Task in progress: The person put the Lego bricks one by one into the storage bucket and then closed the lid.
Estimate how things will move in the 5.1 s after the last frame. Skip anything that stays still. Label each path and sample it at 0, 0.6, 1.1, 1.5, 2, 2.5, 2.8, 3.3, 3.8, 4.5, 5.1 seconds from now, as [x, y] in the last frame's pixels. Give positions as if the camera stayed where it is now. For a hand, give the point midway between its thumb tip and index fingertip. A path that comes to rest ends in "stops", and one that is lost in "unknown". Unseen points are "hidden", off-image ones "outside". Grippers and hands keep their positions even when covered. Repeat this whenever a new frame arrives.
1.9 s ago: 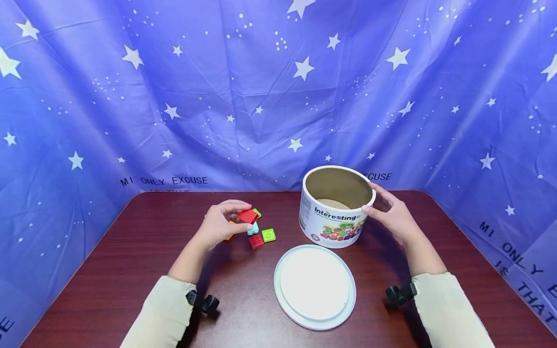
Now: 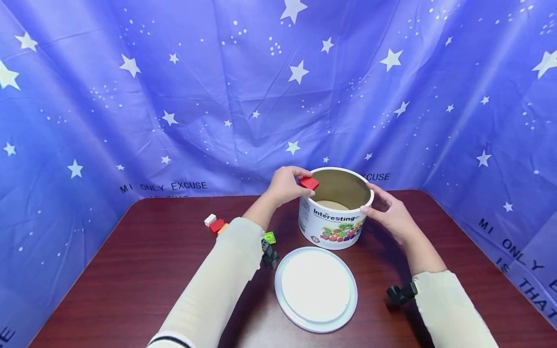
left hand: [318, 183] [314, 186] [290, 191] [274, 195] [248, 202] [222, 210] [218, 220] [217, 226] stops

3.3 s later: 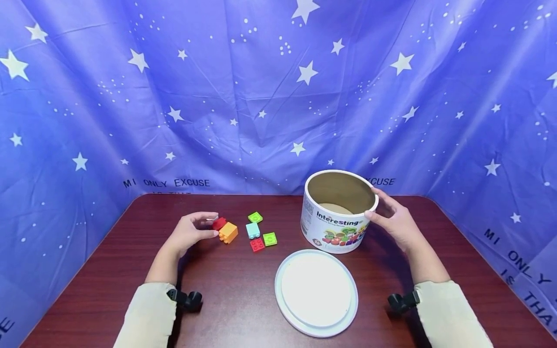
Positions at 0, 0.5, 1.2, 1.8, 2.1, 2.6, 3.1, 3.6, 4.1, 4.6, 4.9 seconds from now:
thick red Lego brick: [219, 223] [216, 225] [218, 223] [218, 222] [215, 222] [211, 219] [214, 215] [226, 213] [239, 211] [252, 208] [262, 206]
left hand: [219, 225] [219, 226] [218, 225] [219, 224] [216, 224] [212, 221] [215, 216] [228, 214] [241, 214] [255, 210] [265, 209]

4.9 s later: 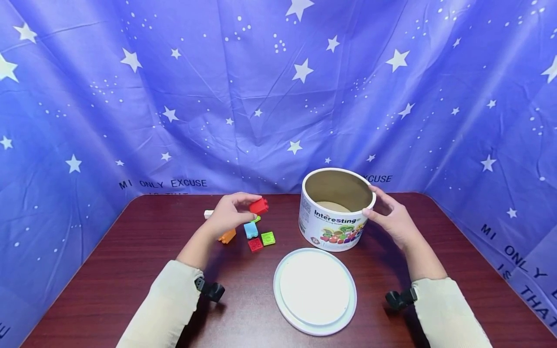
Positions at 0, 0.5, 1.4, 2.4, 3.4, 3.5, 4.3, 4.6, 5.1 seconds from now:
thick red Lego brick: [259, 206] [279, 200] [310, 192] hidden hidden hidden hidden hidden hidden
left hand: [262, 208] [283, 202] [315, 194] [316, 192] [274, 210] [270, 211] [233, 223] [229, 228] [229, 232]

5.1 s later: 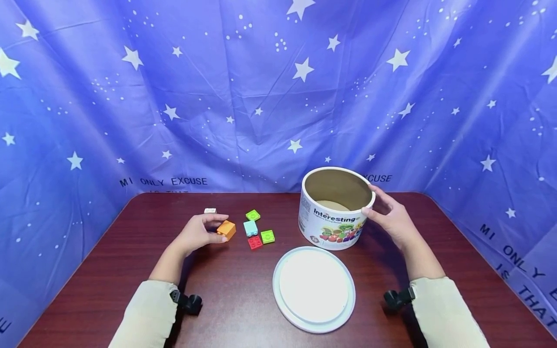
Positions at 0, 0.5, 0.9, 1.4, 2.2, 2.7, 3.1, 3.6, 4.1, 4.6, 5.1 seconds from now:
orange Lego brick: [226, 230] [226, 231] [230, 229] [240, 220] [264, 212] [275, 206] [286, 201] [299, 195] [319, 186] hidden hidden
left hand: [229, 230] [229, 231] [233, 229] [244, 221] [269, 213] [280, 207] [291, 202] [305, 197] [324, 187] [327, 178] [296, 189]

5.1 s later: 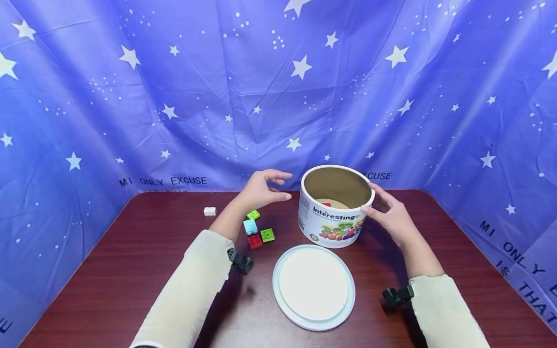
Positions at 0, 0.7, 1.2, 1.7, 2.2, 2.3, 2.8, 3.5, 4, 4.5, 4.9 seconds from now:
small white Lego brick: [210, 211] [210, 211] [210, 211] [210, 211] [219, 214] [221, 215] [238, 212] [270, 210] [286, 203] [307, 186] [318, 182]
left hand: [295, 187] [250, 201] [220, 205] [213, 210] [220, 213] [223, 213] [242, 212] [275, 211] [292, 204] [315, 188] [324, 176]

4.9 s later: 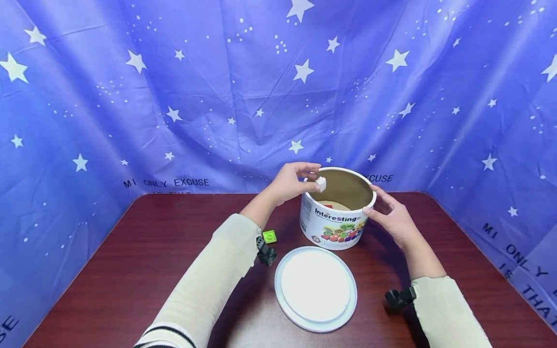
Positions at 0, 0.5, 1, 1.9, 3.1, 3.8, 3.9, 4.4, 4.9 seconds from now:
light blue Lego brick: [253, 229] [253, 229] [253, 229] [253, 229] [249, 229] [254, 225] [256, 224] [271, 213] [288, 202]
left hand: [325, 178] [311, 181] [285, 196] [251, 224] [254, 230] [259, 226] [262, 225] [276, 214] [294, 204]

